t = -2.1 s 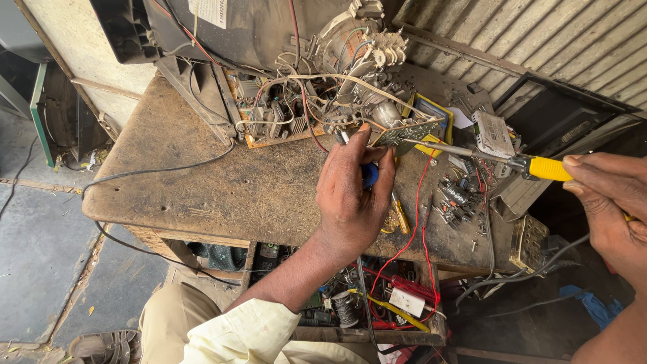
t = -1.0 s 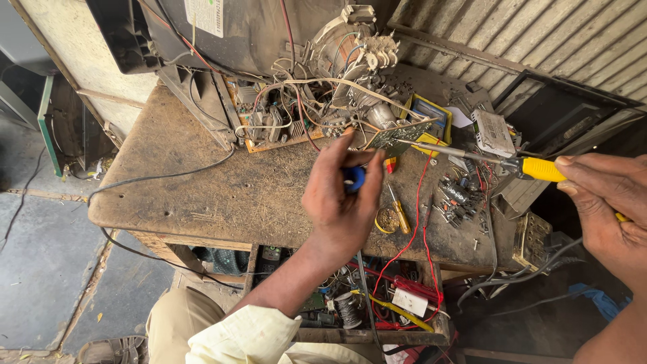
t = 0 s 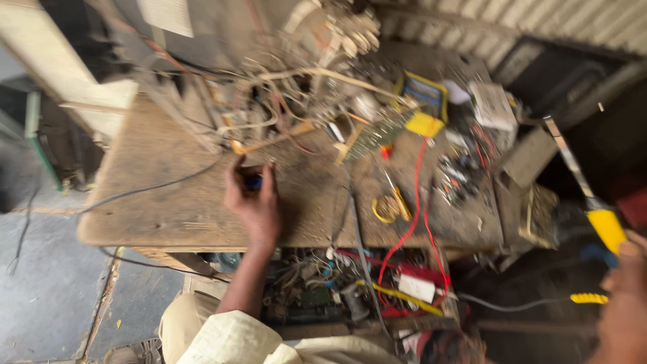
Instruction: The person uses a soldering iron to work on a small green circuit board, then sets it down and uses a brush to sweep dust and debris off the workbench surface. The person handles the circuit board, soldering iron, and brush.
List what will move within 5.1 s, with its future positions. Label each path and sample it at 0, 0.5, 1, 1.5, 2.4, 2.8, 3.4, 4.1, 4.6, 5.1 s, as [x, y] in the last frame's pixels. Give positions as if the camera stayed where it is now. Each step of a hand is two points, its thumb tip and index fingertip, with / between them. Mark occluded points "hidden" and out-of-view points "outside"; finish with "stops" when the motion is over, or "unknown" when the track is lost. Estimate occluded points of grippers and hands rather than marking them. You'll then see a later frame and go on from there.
yellow-handled soldering iron: [598, 215] [527, 241] [507, 215] [514, 216] stops
small blue solder wire spool: [253, 183] [260, 182] [264, 180] [262, 181] [331, 165] [327, 152] [330, 148] stops
small screwdriver with amber handle: [401, 203] [401, 203] [401, 203] [401, 203] [433, 185] [431, 185] stops
left hand: [267, 165]/[246, 154] [278, 166]/[259, 157] [281, 165]/[263, 154] [277, 162]/[270, 158] [369, 155]/[349, 95] [367, 143]/[353, 93] [372, 142]/[360, 83] [371, 143]/[355, 92] stops
right hand: [613, 262]/[609, 262] [535, 258]/[537, 254] [506, 224]/[509, 215] [407, 211]/[414, 210] [425, 182]/[439, 181] [422, 185]/[436, 180] stops

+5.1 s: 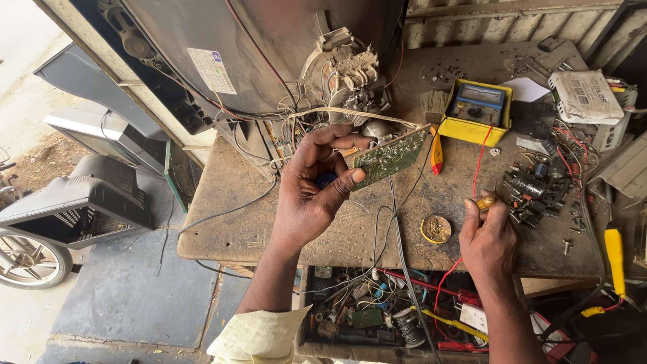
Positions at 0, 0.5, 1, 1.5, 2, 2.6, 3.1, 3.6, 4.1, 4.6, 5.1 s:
yellow-handled soldering iron: [613, 237] [613, 237] [613, 237] [613, 237] [613, 245] [619, 293] [502, 231] [490, 219] [488, 217] [505, 211] [511, 210]
small blue solder wire spool: [326, 180] [309, 249] [299, 293] [285, 291] [297, 284] [303, 258] [320, 227] [342, 217] [346, 215] stops
small screwdriver with amber handle: [484, 203] [471, 209] [467, 216] [473, 213] stops
left hand: [363, 174]/[349, 131] [300, 207]/[296, 192] [297, 273]/[306, 266] [296, 285]/[298, 280] [314, 278]/[316, 273] [320, 241]/[318, 236] [340, 200]/[330, 195] [356, 190]/[344, 179] [359, 189]/[348, 176] stops
right hand: [468, 204]/[484, 198] [466, 208]/[472, 196] [450, 210]/[466, 193] [620, 269]/outside [619, 269]/[634, 269] outside [528, 254]/[530, 235] [513, 240]/[515, 222] [510, 234]/[509, 217] [523, 233]/[528, 218] [530, 231]/[537, 219]

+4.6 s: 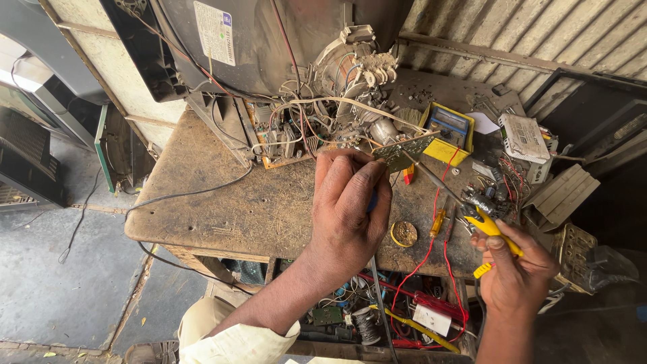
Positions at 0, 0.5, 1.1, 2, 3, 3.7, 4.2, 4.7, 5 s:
yellow-handled soldering iron: [481, 219] [486, 219] [496, 217] [502, 213] [510, 208] [540, 188] [546, 185] [552, 184] [555, 182]
right hand: [493, 240]/[497, 228] [497, 238]/[505, 229] [507, 236]/[515, 229] [517, 233]/[523, 225] [528, 224]/[537, 220] [574, 212]/[585, 198] [588, 210]/[594, 190] [606, 213]/[604, 196] [600, 212]/[603, 184]

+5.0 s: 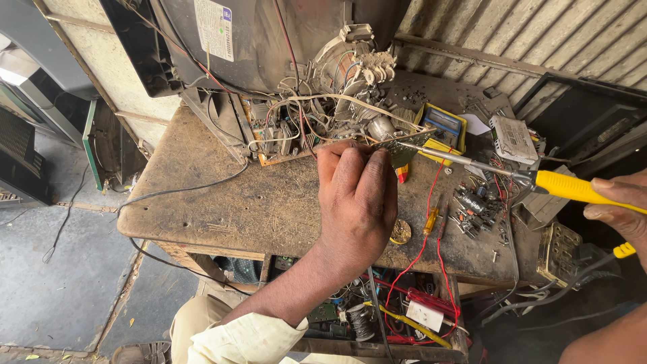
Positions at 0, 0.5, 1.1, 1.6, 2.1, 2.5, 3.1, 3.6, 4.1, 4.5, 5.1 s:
yellow-handled soldering iron: [544, 181] [545, 179] [546, 182] [547, 183] [547, 181] [546, 182] [544, 179] [548, 176] [547, 173] [542, 177] [534, 193]
small blue solder wire spool: hidden hidden hidden hidden hidden hidden hidden hidden hidden [353, 203] [270, 181]
left hand: [389, 176]/[386, 146] [389, 177]/[386, 147] [388, 175]/[387, 147] [388, 179]/[388, 149] [388, 180]/[388, 149] [390, 177]/[387, 148] [389, 170]/[386, 150] [386, 172]/[383, 153] [384, 175]/[383, 155] [366, 174]/[362, 165] [275, 165]/[275, 168]
right hand: [586, 210]/[590, 183] [580, 209]/[578, 178] [583, 206]/[585, 178] [582, 206]/[580, 175] [581, 202]/[579, 185] [590, 210]/[585, 184] [583, 204]/[579, 184] [581, 189]/[572, 180] [580, 178]/[584, 201] [583, 204]/[583, 183] [577, 217]/[580, 195]

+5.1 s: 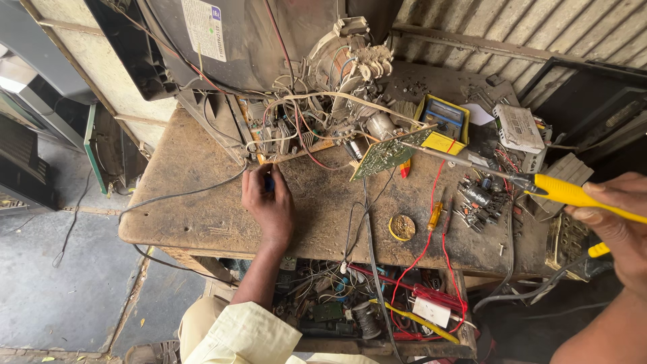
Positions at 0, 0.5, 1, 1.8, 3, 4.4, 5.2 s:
yellow-handled soldering iron: [541, 186] [526, 197] [588, 227] [557, 255] [528, 236] stops
small blue solder wire spool: [269, 182] [275, 183] [275, 185] [277, 185] [281, 183] stops
small screwdriver with amber handle: [435, 215] [435, 215] [435, 215] [435, 215] [439, 210] [440, 230] [493, 215]
left hand: [274, 166]/[274, 168] [280, 168]/[279, 169] [282, 169]/[281, 168] [286, 170]/[285, 174] [291, 169]/[289, 173] stops
right hand: [587, 210]/[590, 187] [561, 217]/[572, 212] [612, 257]/[620, 246] [561, 269]/[566, 260] [442, 221]/[436, 214] [420, 234]/[430, 225] [478, 209]/[481, 197]

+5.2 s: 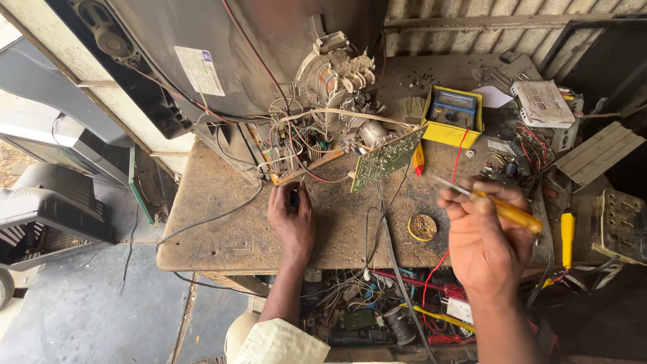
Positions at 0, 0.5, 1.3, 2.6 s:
small screwdriver with amber handle: [502, 209] [455, 170] [476, 183] [432, 211]
left hand: [301, 184]/[300, 187] [300, 184]/[299, 186] [299, 185]/[298, 186] [369, 269]/[347, 225]
right hand: [484, 205]/[486, 193] [440, 174]/[452, 159] [455, 184]/[473, 169] [368, 290]/[369, 263]

